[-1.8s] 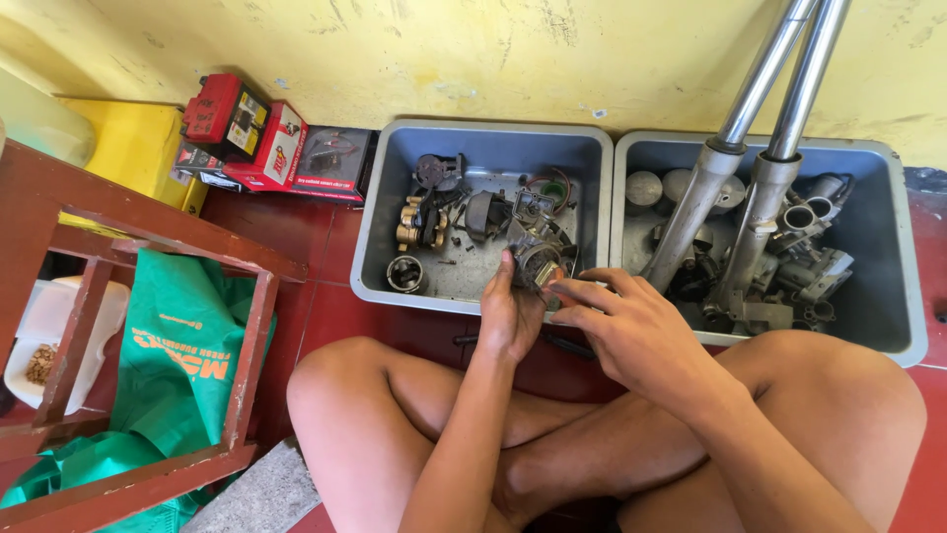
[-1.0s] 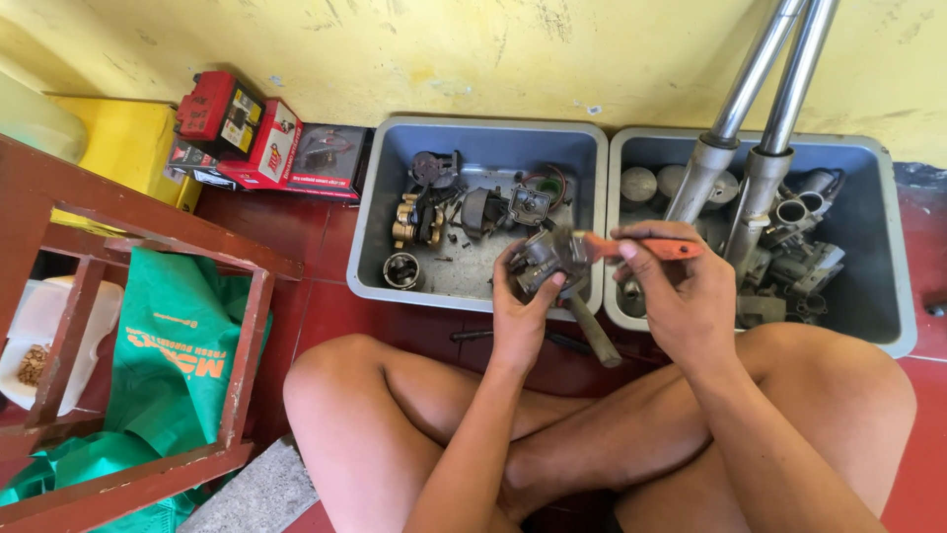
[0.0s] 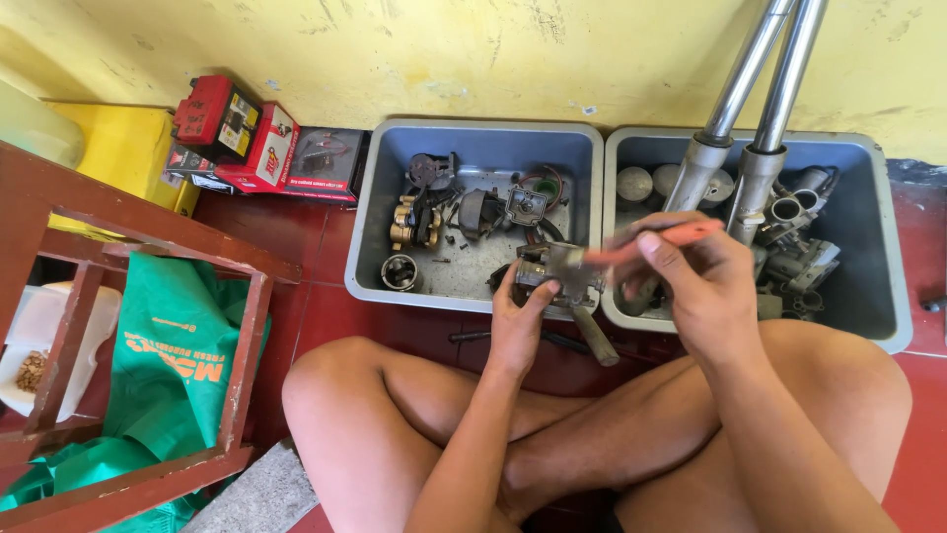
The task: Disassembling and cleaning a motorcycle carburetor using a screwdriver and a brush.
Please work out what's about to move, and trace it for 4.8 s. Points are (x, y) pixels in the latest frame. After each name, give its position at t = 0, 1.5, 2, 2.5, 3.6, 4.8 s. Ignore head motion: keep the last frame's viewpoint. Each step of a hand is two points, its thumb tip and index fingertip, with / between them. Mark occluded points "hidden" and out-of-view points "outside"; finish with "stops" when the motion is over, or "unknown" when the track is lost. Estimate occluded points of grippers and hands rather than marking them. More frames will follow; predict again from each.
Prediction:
orange-handled paintbrush: (633, 250) (644, 238) (640, 238) (665, 213) (601, 258) (627, 225)
left hand: (561, 284)/(541, 257) (574, 288)/(546, 241) (557, 282)/(531, 248) (565, 287)/(544, 258) (564, 285)/(542, 252) (531, 270)/(515, 253)
right hand: (644, 236)/(632, 234) (648, 229)/(644, 225) (630, 240)/(617, 233) (646, 239)/(618, 235) (621, 255)/(616, 256) (644, 231)/(636, 221)

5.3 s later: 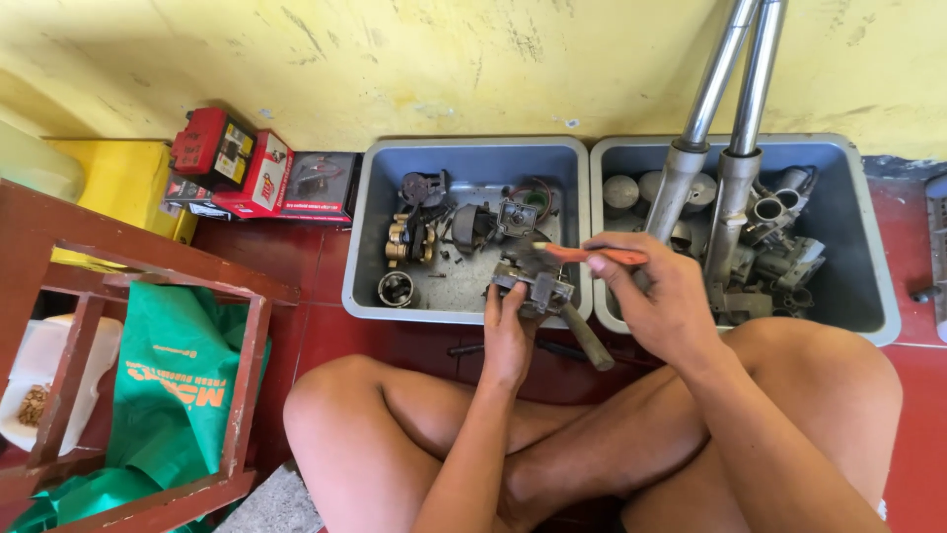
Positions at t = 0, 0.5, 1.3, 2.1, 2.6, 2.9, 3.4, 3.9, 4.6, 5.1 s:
grey metal carburetor body: (533, 286) (523, 285) (527, 284) (533, 288) (519, 269) (523, 281) (512, 267) (508, 278) (512, 277) (505, 264)
orange-handled paintbrush: (584, 255) (575, 264) (582, 280) (591, 292) (670, 244) (648, 243) (554, 266) (579, 274) (555, 249) (604, 249)
left hand: (522, 279)/(496, 269) (529, 284)/(495, 267) (544, 288)/(514, 273) (572, 304)/(536, 272) (498, 246)/(508, 243) (488, 263)/(507, 257) (495, 244)/(504, 238) (512, 258)/(503, 255) (483, 250)/(492, 257) (471, 243)/(488, 253)
right hand: (600, 265)/(594, 251) (590, 272)/(582, 258) (578, 286)/(564, 272) (595, 290)/(583, 283) (668, 231)/(687, 231) (646, 235)/(655, 222) (554, 274)/(544, 263) (566, 273)/(556, 284) (549, 272)/(539, 259) (587, 242)/(574, 241)

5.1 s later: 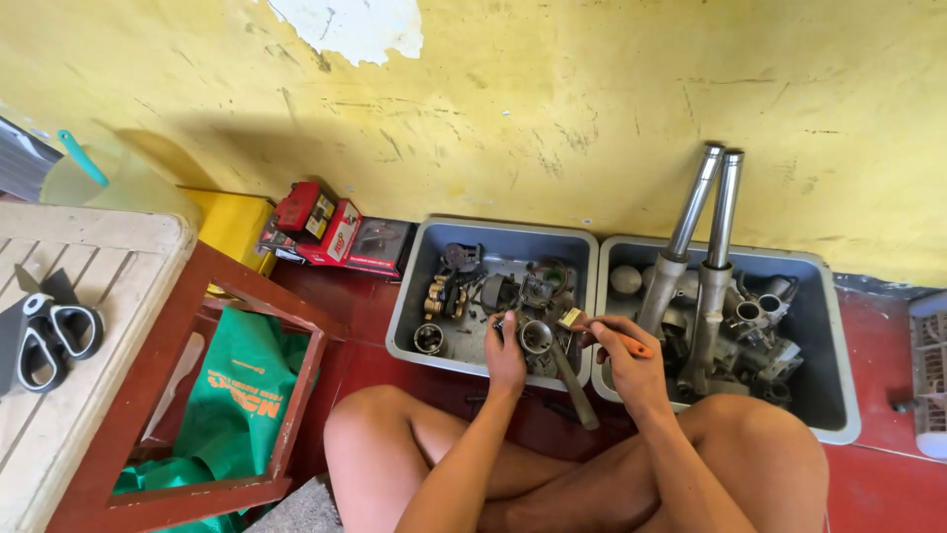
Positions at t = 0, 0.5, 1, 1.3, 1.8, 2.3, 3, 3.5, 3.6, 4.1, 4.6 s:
orange-handled paintbrush: (604, 333) (573, 337) (566, 341) (593, 332) (563, 316) (595, 329) (580, 339) (571, 342) (581, 329) (581, 334) (564, 336)
left hand: (501, 314)/(515, 323) (505, 308)/(517, 318) (503, 309)/(514, 321) (499, 316)/(510, 320) (500, 321)/(512, 326) (520, 325)/(523, 309) (512, 331)/(538, 331) (505, 332)/(533, 328) (503, 332)/(532, 329) (567, 357)/(543, 336) (558, 354)/(541, 336)
right hand: (591, 326)/(581, 324) (562, 337)/(559, 326) (550, 336)/(546, 330) (572, 325)/(580, 320) (554, 317)/(553, 310) (576, 327)/(580, 318) (564, 337)/(567, 336) (551, 342)/(555, 335) (565, 329)/(569, 321) (569, 338)/(569, 326) (557, 347)/(554, 330)

